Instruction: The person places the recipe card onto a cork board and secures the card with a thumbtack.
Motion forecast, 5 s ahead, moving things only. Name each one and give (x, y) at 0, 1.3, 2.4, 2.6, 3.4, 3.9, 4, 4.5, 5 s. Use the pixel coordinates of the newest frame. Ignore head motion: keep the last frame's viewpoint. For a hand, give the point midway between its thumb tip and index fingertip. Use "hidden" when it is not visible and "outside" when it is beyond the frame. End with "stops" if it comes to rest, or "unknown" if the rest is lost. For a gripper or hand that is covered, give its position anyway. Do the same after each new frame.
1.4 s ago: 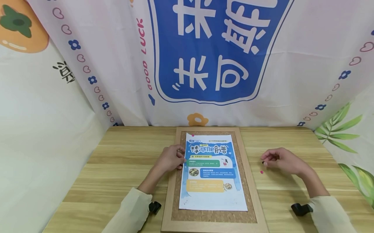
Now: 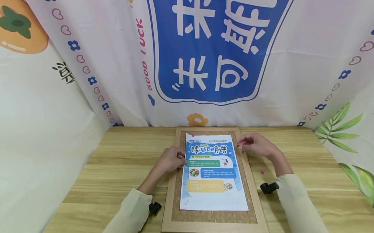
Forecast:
black thumbtack: (238, 146) (230, 142) (228, 139) (227, 139) (224, 137) stops
right hand: (233, 146) (224, 141) (223, 139) (222, 138) (219, 136) stops

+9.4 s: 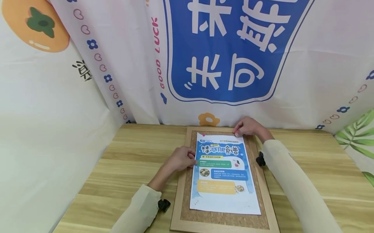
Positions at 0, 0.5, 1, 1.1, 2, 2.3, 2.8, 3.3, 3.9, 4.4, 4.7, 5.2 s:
right hand: (229, 134) (229, 134) (228, 134) (229, 134) (235, 134) (241, 136) (249, 142) (256, 146) (262, 155) (273, 156) (282, 162) (283, 164)

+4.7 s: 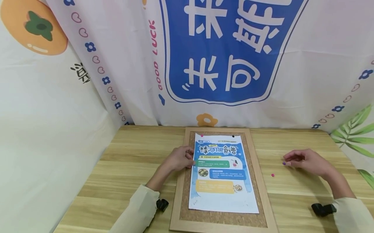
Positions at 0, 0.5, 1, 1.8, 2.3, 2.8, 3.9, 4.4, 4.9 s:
purple thumbtack: (284, 164) (285, 164) (284, 164) (271, 157) (264, 156) (259, 156) (248, 158) (244, 157) (240, 157)
right hand: (279, 161) (280, 164) (278, 163) (266, 156) (259, 156) (254, 155) (243, 155) (239, 155) (235, 155)

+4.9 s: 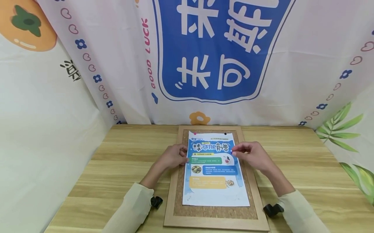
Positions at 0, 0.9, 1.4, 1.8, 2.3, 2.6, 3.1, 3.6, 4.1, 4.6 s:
purple thumbtack: (232, 153) (226, 152) (219, 152) (214, 153) (207, 155) (203, 156) (198, 161) (192, 170) (189, 182) (191, 189)
right hand: (227, 151) (221, 151) (215, 150) (210, 151) (203, 153) (198, 154) (192, 161) (187, 169) (183, 180) (185, 187)

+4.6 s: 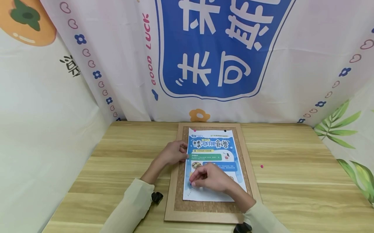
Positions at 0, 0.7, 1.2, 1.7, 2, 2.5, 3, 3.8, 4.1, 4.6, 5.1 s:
purple thumbtack: (191, 185) (189, 193) (189, 193) (189, 192) (189, 193) (189, 193) stops
right hand: (186, 184) (184, 192) (184, 192) (183, 191) (184, 192) (184, 191) (183, 190) (183, 188) (183, 188) (183, 188) (186, 187)

